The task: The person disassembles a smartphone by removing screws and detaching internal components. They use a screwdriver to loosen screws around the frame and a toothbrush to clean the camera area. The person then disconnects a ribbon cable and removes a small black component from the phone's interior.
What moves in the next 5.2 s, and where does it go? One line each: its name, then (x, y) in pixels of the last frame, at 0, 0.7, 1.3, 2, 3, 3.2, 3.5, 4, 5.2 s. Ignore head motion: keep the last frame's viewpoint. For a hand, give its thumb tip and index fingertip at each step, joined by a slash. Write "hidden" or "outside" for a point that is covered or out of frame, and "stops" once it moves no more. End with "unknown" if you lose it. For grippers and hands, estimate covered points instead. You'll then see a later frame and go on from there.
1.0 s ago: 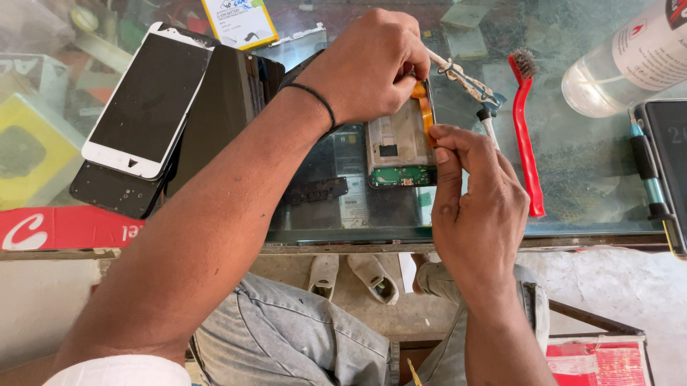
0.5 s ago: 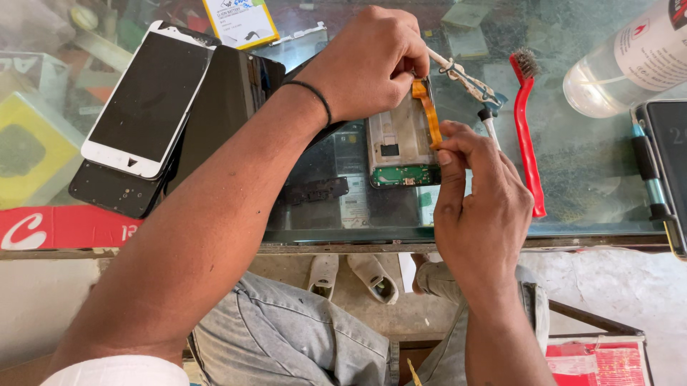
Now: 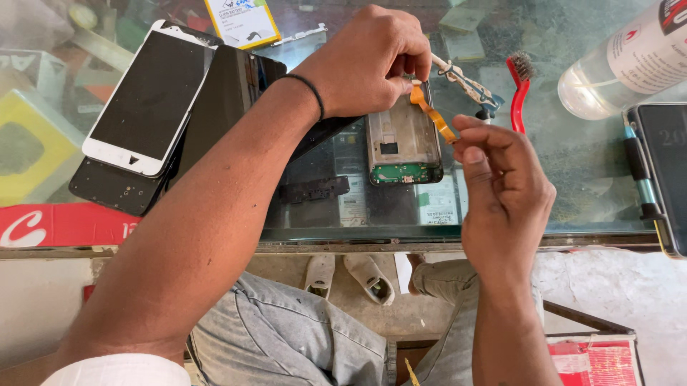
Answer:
opened smartphone chassis: (403, 118) (403, 118) (412, 116) (448, 109) (446, 157) (451, 161) (454, 165) (457, 170) (455, 172)
orange ribbon cable: (435, 115) (477, 92) (417, 199) (428, 221) (455, 207) (465, 211) (458, 215) (468, 221) (465, 178)
left hand: (411, 80)/(418, 78) (406, 52)/(431, 37) (407, 47)/(370, 45) (443, 66)/(445, 48) (426, 147)/(422, 132) (426, 151)/(424, 134) (432, 158)/(428, 132) (432, 163)/(430, 140) (419, 163)/(416, 141)
right hand: (473, 145)/(468, 133) (445, 109)/(452, 93) (427, 168)/(438, 160) (431, 187)/(439, 182) (470, 162)/(496, 162) (475, 172)/(498, 166) (477, 170)/(493, 172) (488, 168)/(535, 173) (489, 165)/(538, 160)

